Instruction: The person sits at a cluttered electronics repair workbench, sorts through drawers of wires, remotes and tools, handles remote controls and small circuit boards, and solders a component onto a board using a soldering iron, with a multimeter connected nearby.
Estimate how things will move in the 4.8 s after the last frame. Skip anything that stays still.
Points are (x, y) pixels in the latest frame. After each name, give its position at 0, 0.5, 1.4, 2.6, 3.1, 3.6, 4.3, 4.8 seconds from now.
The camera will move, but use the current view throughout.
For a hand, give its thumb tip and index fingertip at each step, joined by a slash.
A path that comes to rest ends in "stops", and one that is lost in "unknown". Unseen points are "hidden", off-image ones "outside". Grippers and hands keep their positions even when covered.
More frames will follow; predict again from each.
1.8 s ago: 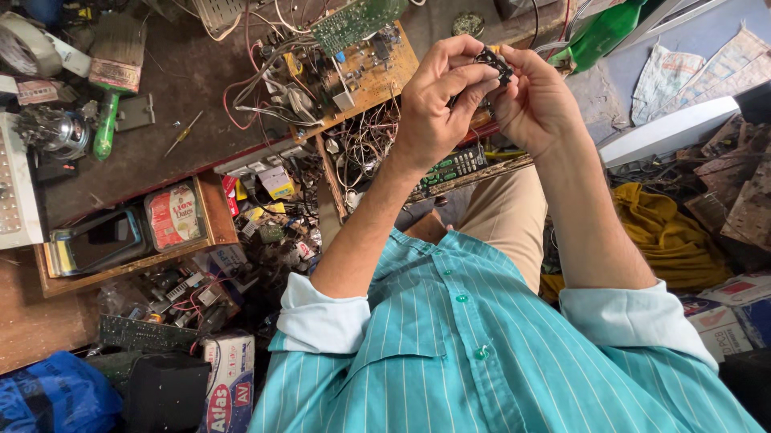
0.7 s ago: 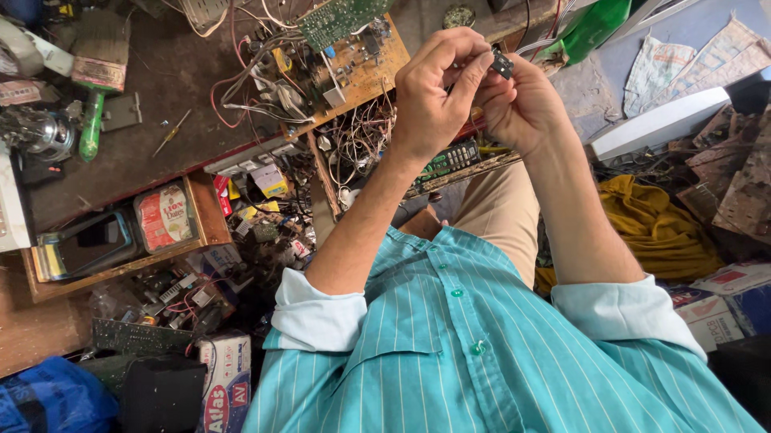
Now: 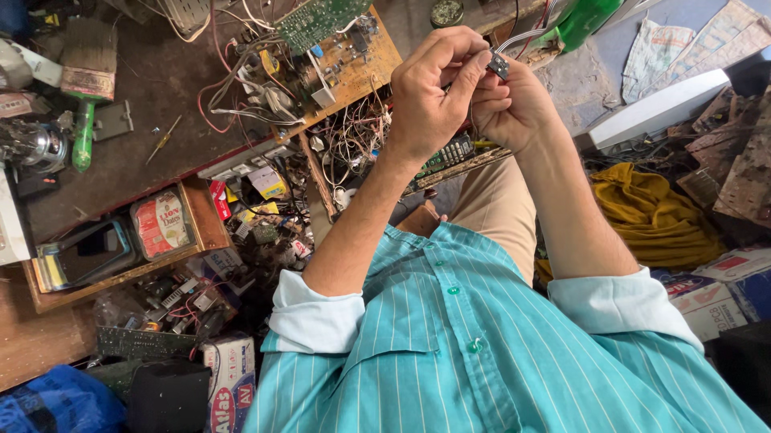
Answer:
small black circuit board with AV sockets and wires: (495, 64) (488, 66) (493, 83) (486, 84) (483, 93) (480, 86) (473, 84) (484, 73)
yellow-handled soldering iron: hidden hidden hidden hidden hidden hidden (595, 201) (656, 160)
left hand: (483, 56)/(482, 49) (490, 85)/(492, 70) (483, 90)/(487, 83) (473, 95)/(471, 92) (465, 103)/(458, 106) (462, 100)/(460, 98) (461, 101)/(452, 88) (476, 89)/(473, 73)
right hand: (487, 50)/(489, 67) (491, 53)/(485, 66) (492, 52)/(485, 80) (399, 122)/(398, 133) (384, 126)/(383, 136) (382, 129)/(381, 138) (601, 213)/(580, 206) (645, 189)/(651, 165)

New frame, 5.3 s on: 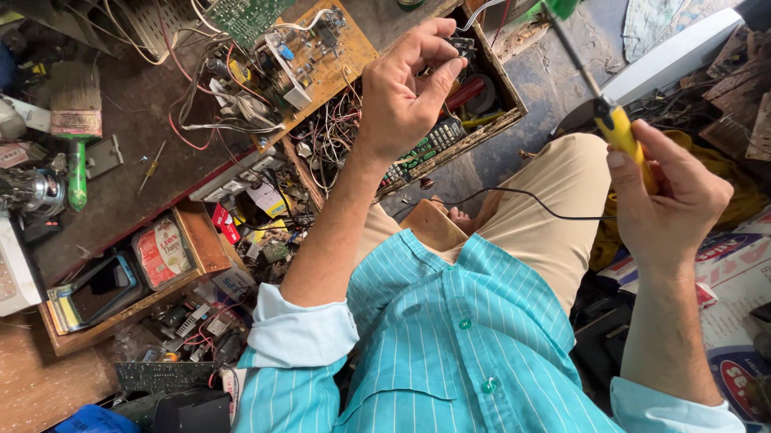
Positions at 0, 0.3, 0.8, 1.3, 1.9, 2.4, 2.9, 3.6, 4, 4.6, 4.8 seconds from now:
small black circuit board with AV sockets and wires: (461, 47) (464, 46) (477, 48) (487, 56) (488, 61) (495, 62) (496, 62) (493, 84) (481, 74) (488, 82) (492, 79)
yellow-handled soldering iron: (614, 126) (613, 123) (594, 140) (578, 162) (561, 175) (546, 178) (540, 176) (620, 136) (656, 116) (597, 58) (594, 72)
left hand: (454, 64)/(452, 54) (446, 48)/(446, 46) (456, 46)/(453, 41) (467, 52)/(465, 45) (483, 65)/(483, 33) (489, 69)/(492, 35) (491, 71)/(496, 42) (492, 84)/(492, 57) (477, 81)/(472, 52) (491, 93)/(479, 61) (489, 84)/(482, 57)
right hand: (618, 148)/(643, 122) (619, 150)/(640, 122) (591, 173)/(601, 148) (581, 191)/(590, 168) (569, 203)/(566, 189) (559, 203)/(550, 191) (563, 194)/(535, 189) (636, 150)/(598, 148) (671, 140)/(628, 137) (552, 94)/(563, 78) (548, 107)/(562, 88)

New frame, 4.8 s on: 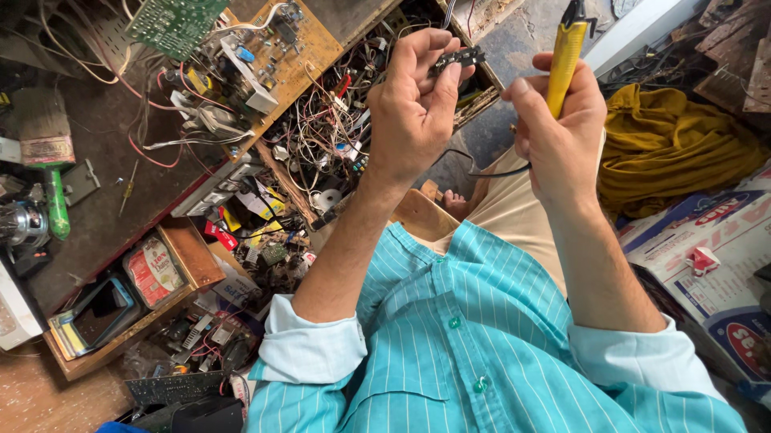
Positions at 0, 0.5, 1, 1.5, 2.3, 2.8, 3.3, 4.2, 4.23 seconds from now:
small black circuit board with AV sockets and wires: (459, 59) (473, 66) (473, 63) (477, 63) (465, 53) stops
yellow-handled soldering iron: (569, 38) (564, 22) (567, 26) (561, 24) (602, 126) (582, 132) (582, 131) (650, 108) (663, 101)
left hand: (456, 64)/(445, 36) (469, 87)/(461, 62) (472, 82)/(470, 70) (466, 71)/(471, 62) (452, 60)/(459, 49) stops
right hand: (522, 82)/(537, 59) (500, 63)/(535, 28) (500, 67)/(539, 28) (527, 60)/(536, 36) (614, 149)/(627, 129) (595, 152)/(606, 131) (598, 149)/(604, 125) (644, 141)/(660, 120) (640, 139)/(653, 119)

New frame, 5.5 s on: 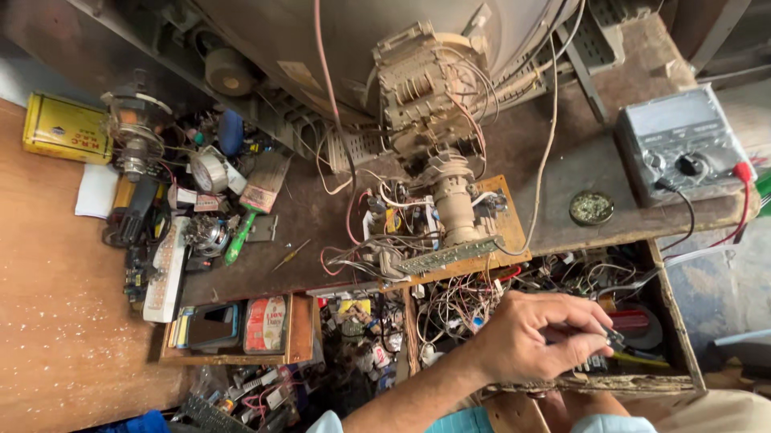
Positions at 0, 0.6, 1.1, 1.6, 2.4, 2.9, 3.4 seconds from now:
small black circuit board with AV sockets and wires: (612, 339) (593, 322) (529, 305) hidden hidden hidden hidden
left hand: (595, 343)/(594, 345) (575, 329)/(577, 326) (525, 334)/(516, 291) (607, 392)/(597, 341) (624, 429)/(619, 384) outside (452, 432)/(462, 409)
right hand: (528, 310)/(531, 311) (706, 400)/(720, 398) outside outside outside outside outside

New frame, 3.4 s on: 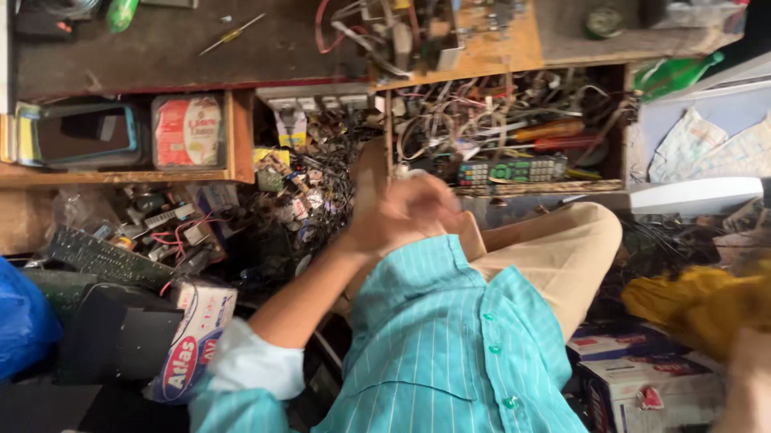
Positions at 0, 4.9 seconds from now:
right hand: (719, 304)/(759, 288) (539, 33)/(554, 45)

